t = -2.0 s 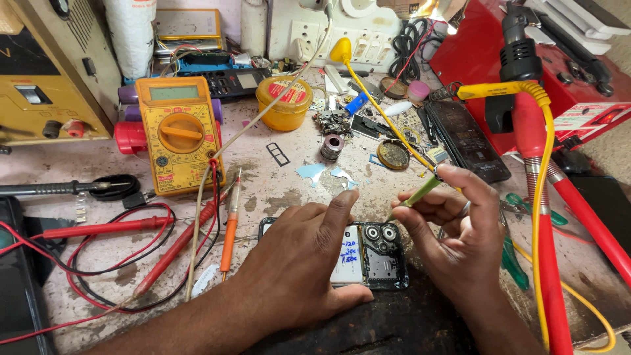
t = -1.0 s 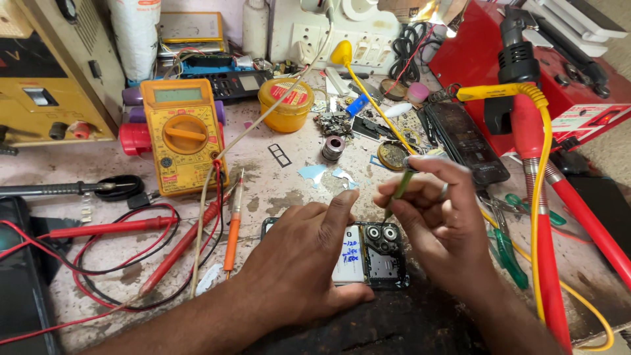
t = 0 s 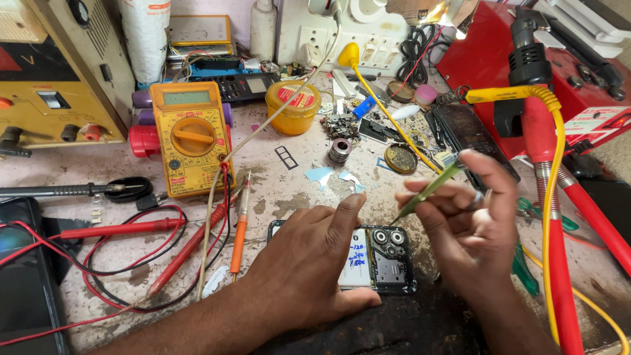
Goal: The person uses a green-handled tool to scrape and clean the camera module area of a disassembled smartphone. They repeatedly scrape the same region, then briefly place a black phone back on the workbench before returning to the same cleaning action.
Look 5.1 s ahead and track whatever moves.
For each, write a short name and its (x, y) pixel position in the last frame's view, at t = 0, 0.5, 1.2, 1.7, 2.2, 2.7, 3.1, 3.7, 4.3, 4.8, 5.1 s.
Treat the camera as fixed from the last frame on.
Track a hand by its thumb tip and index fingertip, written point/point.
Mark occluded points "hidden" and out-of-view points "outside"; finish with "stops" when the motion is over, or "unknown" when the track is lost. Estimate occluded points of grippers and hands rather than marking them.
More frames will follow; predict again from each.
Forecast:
green-handled precision screwdriver: (426, 192) (404, 197) (403, 200) (356, 174) (379, 190) (420, 186) (427, 197) (415, 205) (402, 205) stops
left hand: (372, 303)/(357, 195) (371, 303)/(357, 194) (370, 306)/(355, 197) (373, 302)/(358, 196) (373, 309)/(355, 220) (370, 302)/(349, 222) stops
right hand: (415, 210)/(456, 162) (394, 216)/(432, 170) (389, 216)/(431, 171) (364, 228)/(385, 193) (375, 179)/(387, 175) (412, 190)/(454, 134) (421, 202)/(467, 149) (405, 209)/(445, 165) (395, 210)/(429, 169) (384, 219)/(428, 171) (384, 214)/(424, 170)

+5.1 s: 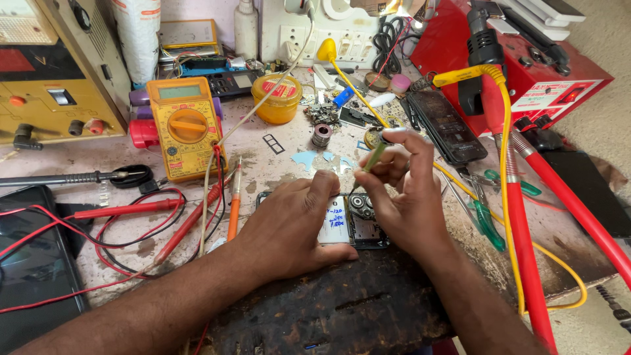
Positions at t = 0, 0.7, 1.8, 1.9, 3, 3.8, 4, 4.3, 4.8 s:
green-handled precision screwdriver: (369, 165) (376, 165) (379, 177) (368, 175) (376, 175) (408, 185) (401, 180) (408, 183) (407, 182)
left hand: (353, 257)/(331, 187) (352, 258)/(331, 187) (351, 259)/(334, 178) (351, 261)/(338, 184) (351, 261)/(341, 213) stops
right hand: (359, 178)/(389, 135) (366, 184)/(398, 135) (362, 190)/(389, 150) (366, 188)/(387, 150) (364, 193)/(394, 150) (398, 196)/(439, 154) (389, 196)/(425, 153) (400, 193)/(436, 154) (400, 189)/(436, 152)

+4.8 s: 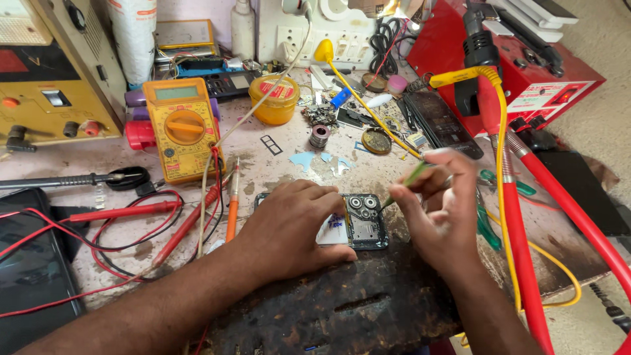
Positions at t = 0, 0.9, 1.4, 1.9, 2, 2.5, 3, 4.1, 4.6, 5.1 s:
green-handled precision screwdriver: (405, 183) (401, 178) (418, 190) (410, 194) (411, 195) (400, 199) (400, 197) (410, 196) (391, 208) (391, 216)
right hand: (398, 190)/(434, 154) (391, 195)/(426, 149) (410, 200)/(450, 159) (396, 212)/(434, 168) (391, 212)/(434, 168) (397, 211)/(420, 173) (394, 214)/(420, 166) (401, 212)/(441, 167) (382, 227)/(415, 183) (375, 238)/(411, 191)

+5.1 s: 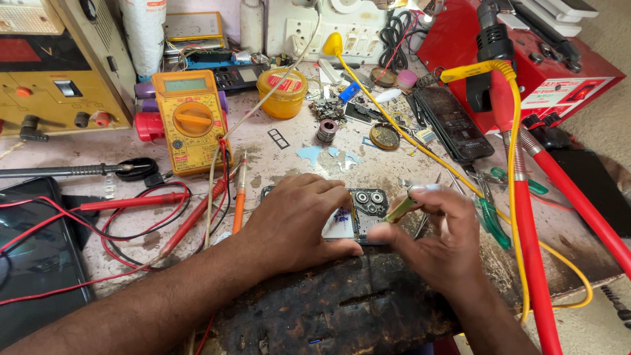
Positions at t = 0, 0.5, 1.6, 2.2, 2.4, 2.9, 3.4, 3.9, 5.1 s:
green-handled precision screwdriver: (396, 211) (388, 199) (386, 202) (382, 198) (382, 199) (379, 194) (379, 199) (384, 192) (386, 196)
left hand: (357, 256)/(341, 211) (357, 256)/(343, 210) (356, 256)/(343, 211) (356, 255)/(341, 210) (358, 256)/(343, 209) (357, 255)/(356, 207) (360, 251)/(361, 207) (361, 250)/(361, 206) (360, 254)/(366, 211)
right hand: (380, 233)/(417, 186) (388, 217)/(407, 174) (380, 221)/(410, 166) (378, 217)/(406, 175) (366, 223)/(400, 174) (373, 216)/(403, 174) (369, 214)/(401, 176) (376, 201)/(408, 160) (371, 215)/(410, 171)

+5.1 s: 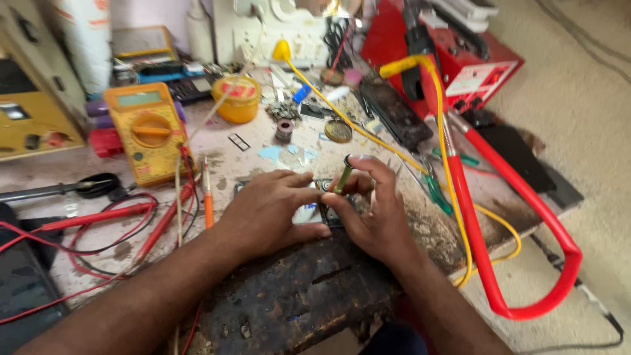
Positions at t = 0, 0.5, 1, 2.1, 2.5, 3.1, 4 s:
green-handled precision screwdriver: (340, 183) (344, 180) (381, 175) (392, 184) (380, 214) (396, 183) (380, 189)
right hand: (330, 202)/(356, 158) (334, 199)/(358, 153) (365, 191)/(403, 147) (382, 186)/(409, 142) (361, 222)/(369, 180) (388, 184)/(382, 168) (363, 200)/(399, 162)

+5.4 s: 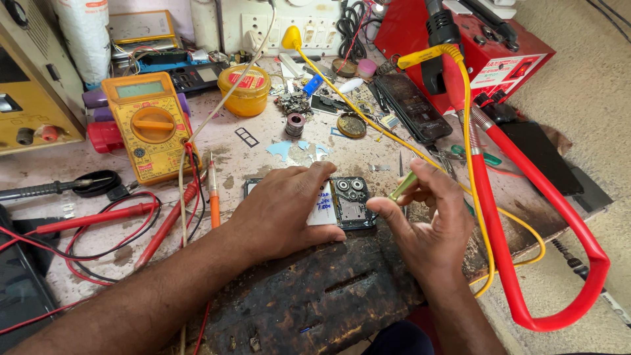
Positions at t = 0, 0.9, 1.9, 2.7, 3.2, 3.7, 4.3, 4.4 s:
left hand: (342, 241)/(331, 170) (342, 244)/(336, 197) (341, 242)/(334, 186) stops
right hand: (372, 203)/(416, 165) (388, 206)/(422, 166) (385, 206)/(423, 168) (385, 204)/(425, 165) (385, 206)/(424, 163) (380, 210)/(420, 168) (392, 206)/(429, 164) (391, 208)/(429, 162)

